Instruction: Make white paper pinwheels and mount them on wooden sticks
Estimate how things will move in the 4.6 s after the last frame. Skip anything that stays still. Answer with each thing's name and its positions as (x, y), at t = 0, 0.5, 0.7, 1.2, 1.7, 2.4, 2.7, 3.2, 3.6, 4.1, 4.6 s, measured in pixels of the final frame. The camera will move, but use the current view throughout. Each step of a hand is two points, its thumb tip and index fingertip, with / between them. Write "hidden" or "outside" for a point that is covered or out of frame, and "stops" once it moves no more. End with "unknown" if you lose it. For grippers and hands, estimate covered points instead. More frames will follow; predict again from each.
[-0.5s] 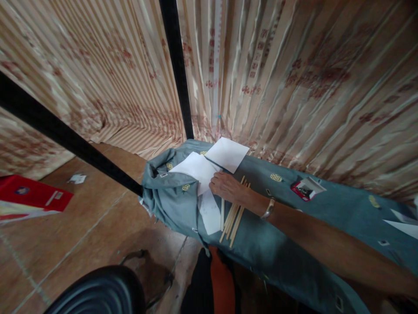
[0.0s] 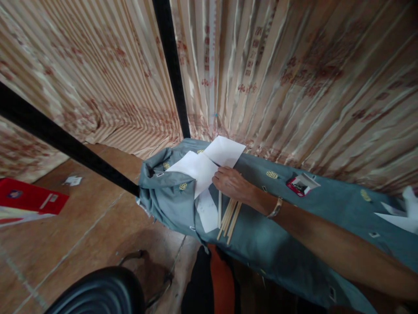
white square paper sheet: (201, 172) (302, 188) (346, 220) (340, 249) (330, 251) (339, 248) (335, 245) (311, 237) (311, 236) (315, 235) (322, 241)
green and white glue stick: hidden (282, 207) (282, 207) (281, 189) (282, 181) stops
right hand: (216, 181)/(217, 185) (353, 216)/(341, 214) (407, 257)/(393, 250) (401, 291)/(385, 279) (374, 284)/(360, 267) (382, 288)/(367, 278) (364, 256)/(352, 252) (341, 237)/(331, 235) (340, 235)/(331, 235) (332, 251)/(345, 234) (372, 259)/(382, 244)

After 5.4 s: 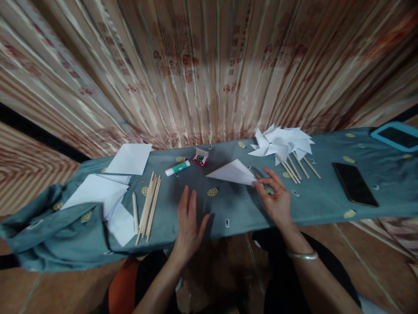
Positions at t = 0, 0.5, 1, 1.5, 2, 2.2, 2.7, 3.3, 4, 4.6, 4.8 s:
white square paper sheet: (233, 174) (222, 191) (218, 206) (215, 208) (213, 208) stops
left hand: (205, 213)/(195, 192) (211, 212)/(223, 200) (205, 217)/(214, 214) (203, 226)/(208, 223) (201, 217)/(198, 205) (200, 215)/(197, 203) (200, 215)/(197, 203) (200, 214)/(200, 204) (200, 214)/(202, 211) (201, 213)/(203, 213) (205, 217)/(210, 213)
right hand: (256, 184)/(255, 184) (224, 219)/(220, 220) (232, 222)/(226, 202) (236, 218)/(232, 220) (231, 208)/(236, 215) (231, 206)/(235, 213) (230, 204)/(235, 212) (231, 202)/(235, 211) (229, 204)/(230, 202) (218, 211)/(206, 203) (217, 211)/(206, 203)

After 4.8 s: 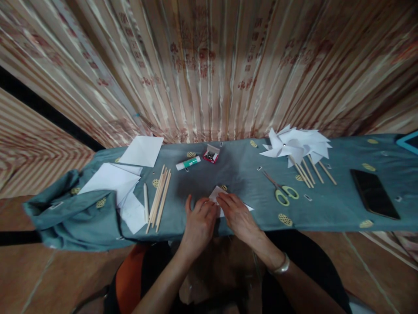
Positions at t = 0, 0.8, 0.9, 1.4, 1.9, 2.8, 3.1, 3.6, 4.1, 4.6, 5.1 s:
white square paper sheet: (220, 202) (221, 206) (221, 206) (221, 205) (219, 194) (240, 185) (232, 176) (209, 166) (194, 152) (203, 151) (211, 155)
green-handled scissors: (280, 189) (280, 189) (280, 189) (280, 189) (280, 189) (280, 189) (280, 189) (277, 186) (252, 163) (246, 186) (240, 197)
left hand: (214, 212)/(219, 209) (197, 237)/(204, 217) (191, 240)/(199, 220) (202, 225)/(201, 207) (200, 200)/(196, 189) (223, 183)/(219, 181) (215, 177)/(212, 177) (191, 169)/(190, 170) (181, 163)/(179, 163) (189, 156)/(185, 156) (198, 159)/(193, 158)
right hand: (225, 207)/(214, 199) (251, 208)/(243, 194) (255, 209)/(246, 194) (239, 201)/(235, 191) (242, 197)/(240, 197) (249, 188)/(243, 184) (264, 181)/(257, 176) (281, 193)/(281, 188) (257, 166)/(251, 162) (251, 187)/(234, 184) (242, 204)/(228, 196)

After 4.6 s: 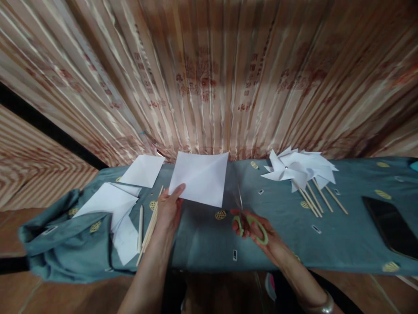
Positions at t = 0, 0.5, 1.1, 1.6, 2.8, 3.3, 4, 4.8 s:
white square paper sheet: (201, 178) (209, 181) (212, 183) (212, 182) (216, 187) (219, 190) stops
green-handled scissors: (245, 219) (238, 231) (238, 231) (236, 229) stops
left hand: (186, 184)/(182, 182) (195, 186)/(191, 184) (198, 188)/(195, 186) (197, 188)/(193, 185) (201, 190)/(198, 188) (203, 192)/(200, 188) (203, 192)/(200, 188) (205, 194)/(203, 191)
right hand: (250, 222)/(232, 214) (240, 242)/(226, 228) (239, 241)/(226, 228) (234, 243)/(225, 229) (232, 237)/(226, 227) (234, 235)/(226, 226) (232, 234)/(227, 226) (231, 233)/(229, 224)

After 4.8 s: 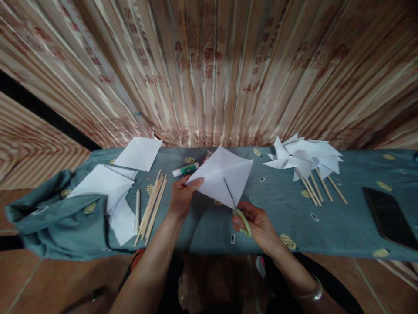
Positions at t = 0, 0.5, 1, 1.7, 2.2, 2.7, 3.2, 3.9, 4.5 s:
white square paper sheet: (222, 175) (222, 176) (201, 166) (235, 195) (228, 182) (198, 165) (208, 168) stops
green-handled scissors: (238, 212) (238, 212) (247, 218) (264, 196) (254, 188) (229, 223) (227, 223) stops
left hand: (206, 179)/(203, 176) (206, 180)/(203, 176) (186, 171)/(182, 169) (209, 180)/(214, 178) (235, 196)/(227, 185) (206, 177)/(201, 172) (212, 181)/(208, 178) stops
right hand: (232, 219)/(229, 209) (231, 218)/(230, 213) (244, 226)/(238, 221) (251, 198)/(254, 189) (238, 191)/(243, 184) (224, 232)/(218, 223) (221, 234)/(217, 228) (220, 233)/(217, 228) (217, 234)/(217, 227)

